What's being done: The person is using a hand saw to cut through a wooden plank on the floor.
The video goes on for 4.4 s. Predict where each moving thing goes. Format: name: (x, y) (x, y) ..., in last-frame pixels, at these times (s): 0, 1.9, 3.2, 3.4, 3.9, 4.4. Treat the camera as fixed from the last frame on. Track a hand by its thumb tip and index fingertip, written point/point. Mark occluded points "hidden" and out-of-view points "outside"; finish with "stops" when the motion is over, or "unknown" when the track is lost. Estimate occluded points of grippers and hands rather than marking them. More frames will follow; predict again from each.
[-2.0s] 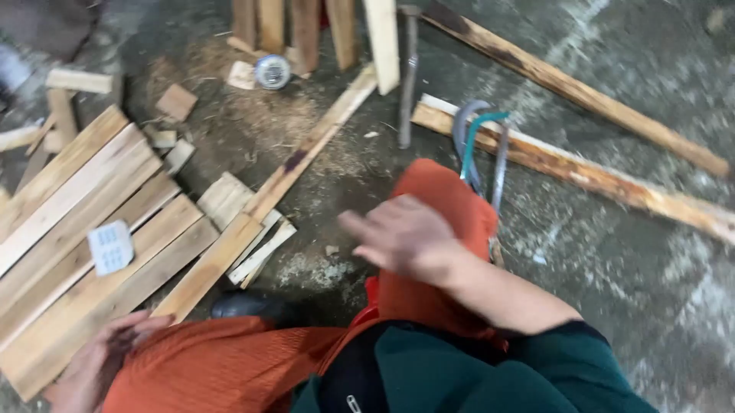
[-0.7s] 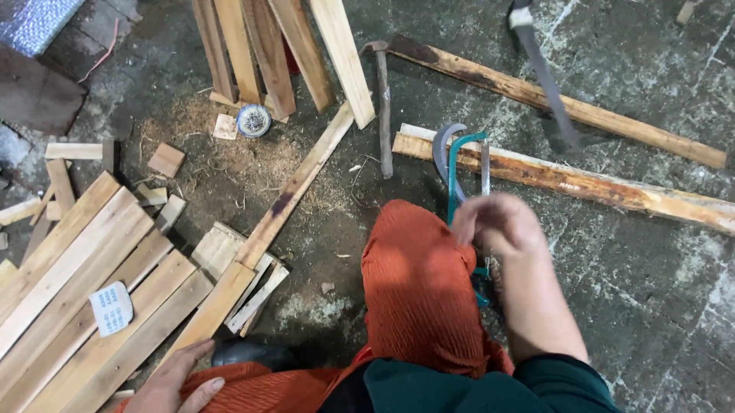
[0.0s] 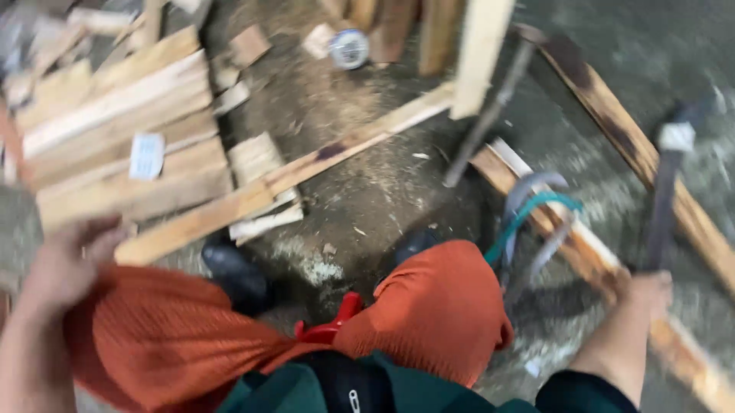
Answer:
hand saw with dark blade and pale handle: (665, 189) (299, 333) (263, 201) (267, 201) (269, 218) (268, 213)
short light wooden plank: (193, 225) (193, 225) (216, 227) (215, 223) (197, 236) (197, 231)
left hand: (118, 239)/(110, 225) (192, 242)/(190, 243) (263, 174)/(269, 160) (264, 171)/(270, 157) (265, 180)/(272, 174) (270, 178)/(273, 172)
right hand: (618, 272)/(660, 279) (325, 356)/(266, 270) (315, 272)/(320, 245) (317, 271)/(320, 246) (302, 273)/(314, 253) (305, 266)/(316, 255)

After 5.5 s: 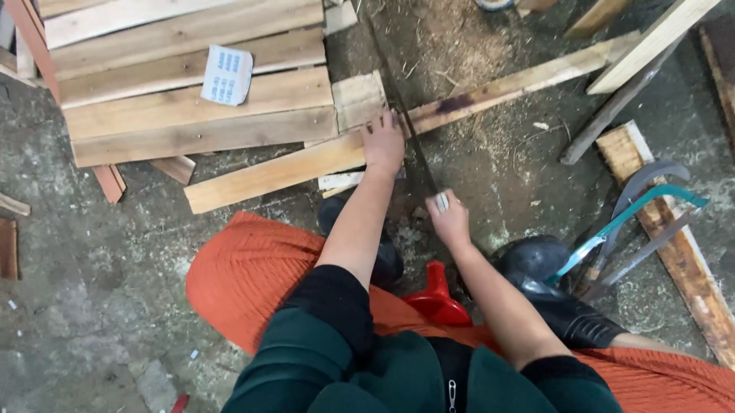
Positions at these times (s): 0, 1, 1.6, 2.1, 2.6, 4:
hand saw with dark blade and pale handle: (409, 124) (422, 132) (422, 158) (423, 159) (408, 119) (421, 145)
right hand: (429, 200)/(438, 199) (440, 215)/(452, 208) (444, 236)/(452, 228) (446, 237)/(454, 231) (431, 201)/(442, 196) (440, 229)/(449, 223)

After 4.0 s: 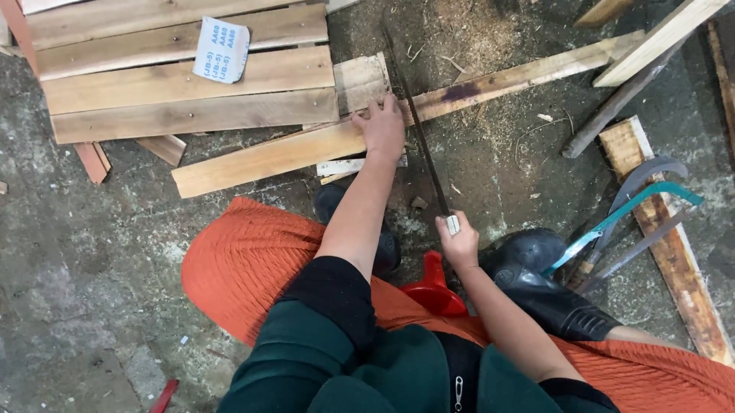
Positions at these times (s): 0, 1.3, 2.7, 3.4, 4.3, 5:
hand saw with dark blade and pale handle: (420, 133) (420, 135) (413, 108) (411, 102) (406, 96) (412, 106)
right hand: (436, 221)/(446, 215) (441, 222)/(448, 223) (428, 195)/(438, 195) (429, 183)/(439, 185) (429, 181)/(441, 178) (427, 197)/(443, 187)

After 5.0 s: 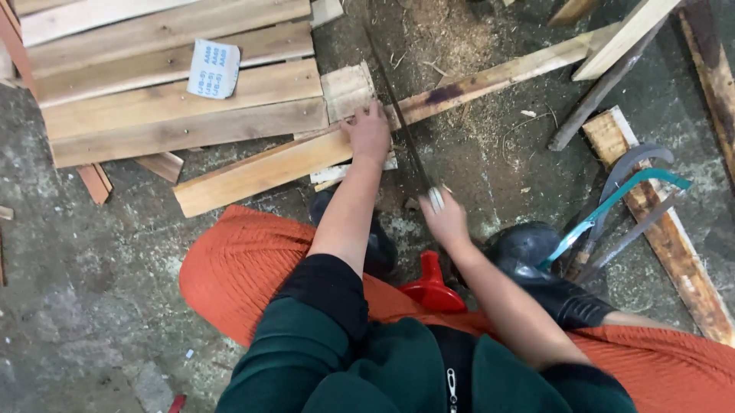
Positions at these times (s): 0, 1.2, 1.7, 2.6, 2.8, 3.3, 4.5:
hand saw with dark blade and pale handle: (399, 112) (410, 152) (397, 106) (457, 108) (428, 138) (414, 156) (414, 155)
left hand: (376, 123)/(377, 109) (375, 132)/(376, 120) (375, 129)/(376, 111) (391, 111)/(366, 77) (383, 104)/(375, 99) (384, 105)/(371, 107) (380, 104)/(369, 108)
right hand: (419, 200)/(434, 189) (434, 230)/(448, 223) (421, 181)/(428, 184) (468, 203)/(473, 203) (449, 230)/(457, 225) (437, 243)/(447, 233) (435, 244)/(444, 235)

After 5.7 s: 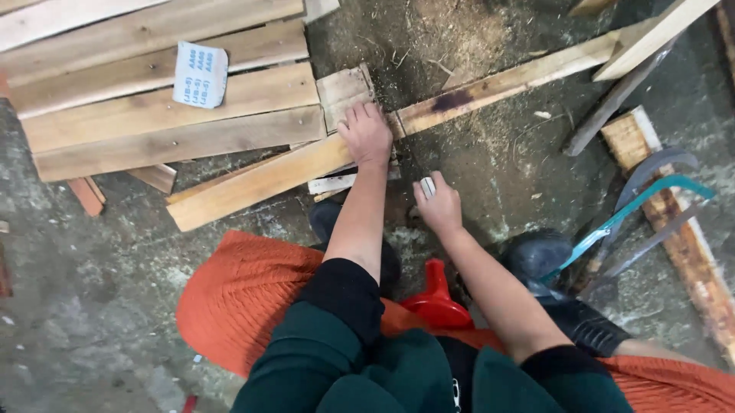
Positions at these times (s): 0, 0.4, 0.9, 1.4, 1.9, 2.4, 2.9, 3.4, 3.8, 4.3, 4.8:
hand saw with dark blade and pale handle: (393, 106) (402, 127) (402, 128) (404, 133) (402, 131) (410, 152) (415, 168) (414, 168) (408, 136) (406, 126) (412, 145)
right hand: (414, 184)/(426, 177) (421, 216)/(436, 205) (418, 210)/(428, 210) (420, 217)/(432, 211) (422, 213)/(435, 202) (425, 225)/(433, 218) (432, 250)/(440, 241) (431, 250)/(440, 242) (428, 227)/(441, 218) (424, 215)/(439, 201) (434, 238)/(452, 223)

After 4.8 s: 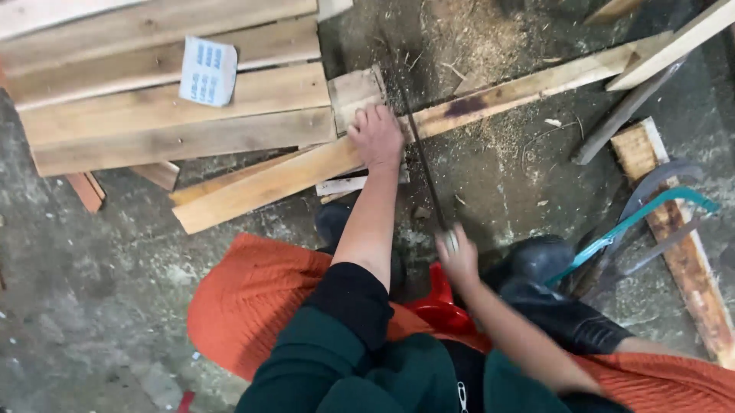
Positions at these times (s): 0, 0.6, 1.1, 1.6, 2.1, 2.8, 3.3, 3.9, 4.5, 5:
hand saw with dark blade and pale handle: (418, 145) (421, 158) (429, 175) (501, 141) (573, 186) (521, 165) (503, 164) (425, 158) stops
short light wooden plank: (271, 184) (273, 183) (272, 181) (266, 176) (267, 172) (270, 170) (270, 170) (263, 174) (267, 173) (267, 167)
left hand: (389, 111)/(384, 117) (391, 108)/(385, 116) (387, 112)/(378, 112) (409, 128)/(392, 112) (411, 119)/(398, 107) (453, 152)/(449, 130) (411, 130)/(413, 121) (380, 115)/(377, 108) (378, 124)/(370, 107) (377, 110)/(373, 101)
right hand: (436, 241)/(454, 226) (434, 248)/(448, 237) (444, 261)/(457, 253) (479, 248)/(506, 228) (540, 296)/(547, 285) (514, 281)/(520, 275) (498, 275)/(508, 258) (445, 252)/(453, 238) stops

